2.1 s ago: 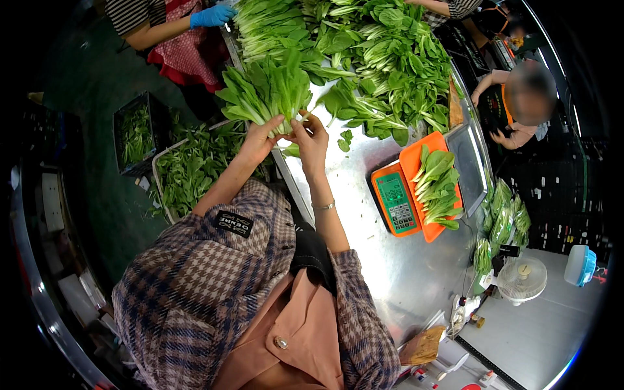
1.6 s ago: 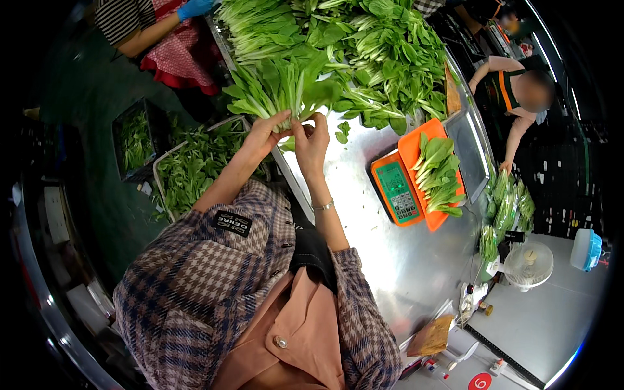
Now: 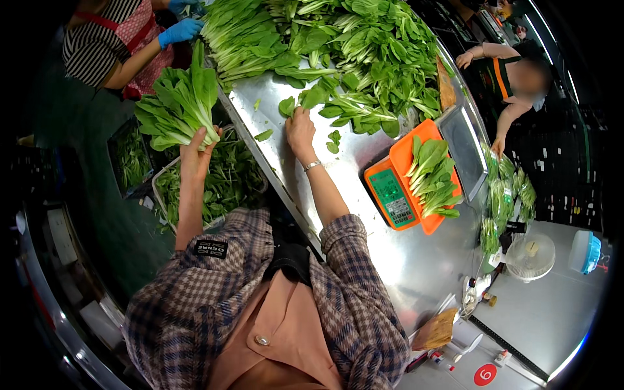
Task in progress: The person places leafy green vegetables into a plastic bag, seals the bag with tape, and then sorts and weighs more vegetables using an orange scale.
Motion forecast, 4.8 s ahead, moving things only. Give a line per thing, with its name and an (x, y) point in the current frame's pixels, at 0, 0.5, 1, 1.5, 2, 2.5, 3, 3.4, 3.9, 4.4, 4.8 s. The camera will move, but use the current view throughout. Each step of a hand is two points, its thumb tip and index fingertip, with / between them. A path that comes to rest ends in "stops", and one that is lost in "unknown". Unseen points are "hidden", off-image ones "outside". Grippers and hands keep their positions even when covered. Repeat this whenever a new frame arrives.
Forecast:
large bunch of bok choy: (182, 109) (336, 107) (419, 138) (401, 125) (405, 129) (415, 132) (415, 137) (405, 143) (402, 135) stops
small bunch of bok choy: (432, 176) (432, 176) (432, 176) (425, 160) (422, 161) (426, 152) (426, 159) hidden hidden hidden hidden
fan-shaped bunch of bok choy: hidden hidden hidden hidden hidden hidden hidden hidden (335, 79) (296, 103) (301, 93)
left hand: (202, 130)/(200, 120) (332, 150)/(336, 136) (409, 164)/(399, 160) (390, 110)/(382, 98) (400, 127)/(389, 89) (404, 139)/(396, 105) (412, 149)/(399, 109) (362, 81)/(366, 71) (330, 94)/(330, 89) (276, 128)/(277, 125) (270, 116)/(273, 118)
right hand: (288, 120)/(297, 113) (331, 149)/(357, 139) (408, 160)/(413, 169) (402, 146)/(406, 155) (402, 153)/(414, 168) (406, 151)/(421, 153) (412, 151)/(426, 159) (420, 178)/(430, 186) (336, 132)/(330, 131) (289, 119)/(285, 120) (286, 107)/(284, 106)

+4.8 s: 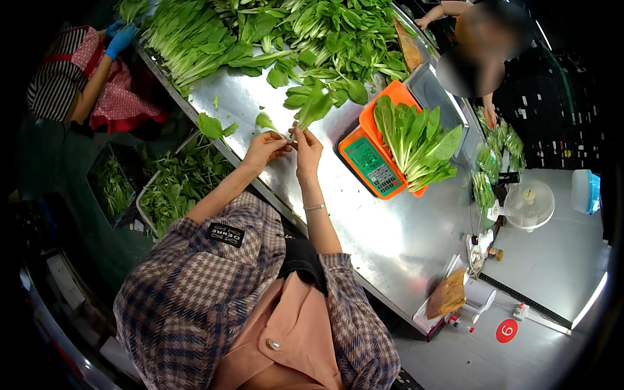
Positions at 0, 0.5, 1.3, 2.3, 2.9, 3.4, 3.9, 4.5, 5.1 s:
fan-shaped bunch of bok choy: (310, 110) (231, 125) (254, 108) (214, 105) (211, 113) (186, 130) (190, 121) (224, 100) (215, 98)
left hand: (282, 139)/(284, 139) (249, 134)/(256, 135) (272, 120)/(279, 116) (242, 114)/(248, 107) (231, 120)/(237, 112) (200, 127)/(208, 120) (218, 119)/(222, 118) (251, 98)/(262, 96) (238, 103)/(246, 101)
right hand: (300, 128)/(295, 126) (290, 120)/(292, 107) (286, 119)/(285, 120) (257, 120)/(255, 119) (246, 112)/(247, 113) (210, 122)/(213, 116) (288, 61)/(284, 53) (288, 87)/(280, 91) (309, 55)/(318, 66)

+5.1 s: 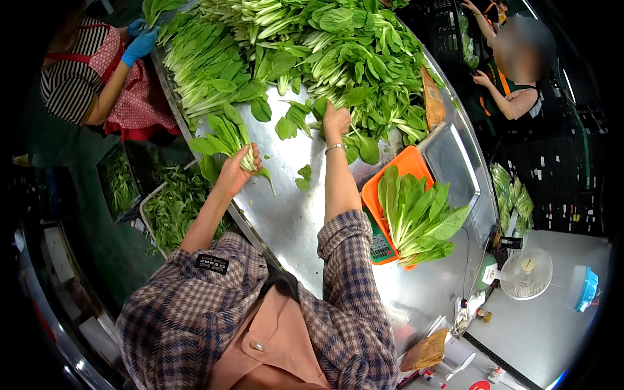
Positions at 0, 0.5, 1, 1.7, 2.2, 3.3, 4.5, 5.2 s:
fan-shaped bunch of bok choy: (225, 137) (249, 106) (307, 46) (319, 42) (282, 91) (228, 162) (242, 158) (236, 155)
loose handful of bok choy: hidden (346, 62) (349, 59) (346, 45) (340, 96) (273, 190) stops
left hand: (248, 147)/(256, 146) (278, 122)/(279, 121) (319, 67)/(311, 65) (331, 67)/(326, 63) (310, 118)/(306, 108) (256, 176)/(261, 175) (265, 191)/(263, 179) (263, 188)/(262, 180)
right hand: (330, 101)/(338, 113) (335, 103)/(342, 111) (345, 74)/(354, 86) (343, 65)/(345, 73) (337, 117)/(348, 115) (311, 168)/(315, 156) (277, 193)/(280, 189) (275, 193)/(269, 202)

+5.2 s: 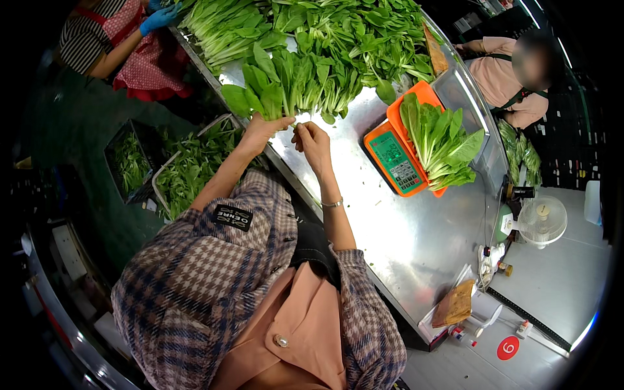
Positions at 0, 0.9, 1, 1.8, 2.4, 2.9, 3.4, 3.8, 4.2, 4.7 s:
fan-shaped bunch of bok choy: (260, 90) (223, 81) (222, 78) (217, 87) (222, 93) (227, 92) (245, 87) (238, 90) (237, 85) (239, 84)
left hand: (289, 118)/(287, 114) (248, 93)/(251, 88) (245, 93)/(249, 86) (237, 95)/(240, 95) (245, 101)/(247, 101) (251, 102)/(255, 102) (268, 98)/(269, 98) (261, 101)/(263, 101) (254, 99)/(260, 99) (256, 101)/(258, 102)
right hand: (301, 122)/(294, 134) (275, 139)/(283, 151) (286, 121)/(295, 127) (284, 120)/(287, 114) (287, 116)/(283, 117) (281, 116)/(287, 115) (307, 99)/(315, 103) (300, 99)/(306, 99) (286, 105)/(293, 97) (306, 102)/(315, 100)

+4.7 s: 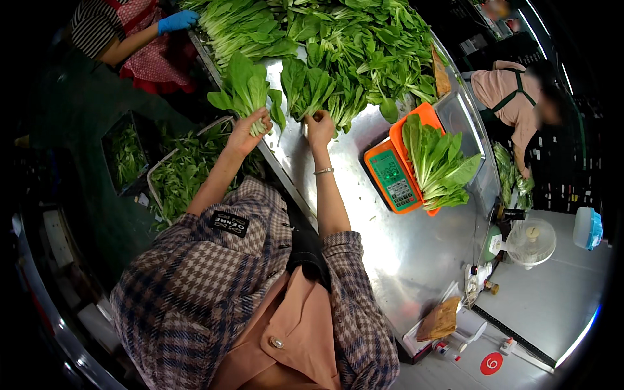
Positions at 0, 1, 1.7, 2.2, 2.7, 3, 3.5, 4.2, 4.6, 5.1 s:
fan-shaped bunch of bok choy: (244, 92) (249, 95) (232, 91) (208, 89) (221, 88) (221, 87) (229, 91) (224, 91) (240, 83) (204, 87)
left hand: (260, 110)/(261, 112) (265, 112)/(270, 108) (256, 107)/(261, 106) (227, 98)/(232, 93) (244, 102)/(249, 100) (248, 102)/(251, 99) (250, 106)/(253, 104) (243, 102)/(248, 102) (258, 102)/(261, 98) (215, 97)/(224, 91)
right hand: (309, 115)/(317, 113) (285, 119)/(285, 115) (271, 125)/(273, 118) (296, 101)/(301, 105) (286, 107)/(293, 108) (299, 94)/(296, 95) (269, 127)/(272, 124) (258, 122)/(262, 118) (265, 124)/(263, 133) (304, 104)/(301, 93)

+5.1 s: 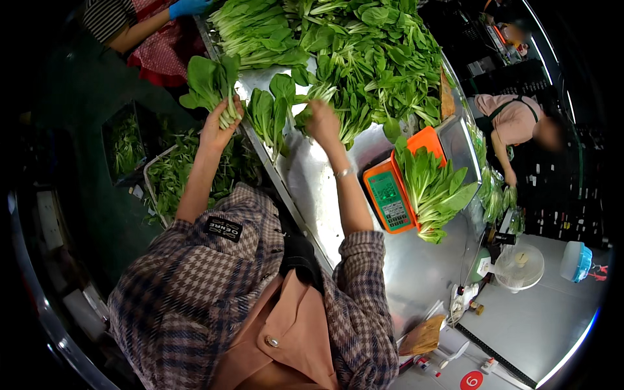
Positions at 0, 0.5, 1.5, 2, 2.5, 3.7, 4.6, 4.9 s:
fan-shaped bunch of bok choy: (214, 88) (217, 99) (244, 99) (267, 103) (269, 101) (275, 101) (249, 112) (254, 102)
left hand: (223, 100)/(233, 95) (231, 114)/(239, 112) (260, 116)/(265, 117) (283, 125)/(280, 118) (280, 123)/(278, 115) (290, 128)/(285, 115) (270, 137)/(269, 128) (274, 132)/(273, 122)
right hand: (311, 117)/(309, 105) (331, 101)/(333, 100) (303, 135)/(308, 133) (292, 133)/(297, 127) (289, 132)/(290, 128) (298, 146)/(299, 142) (279, 149)/(276, 151) (267, 164)/(263, 166)

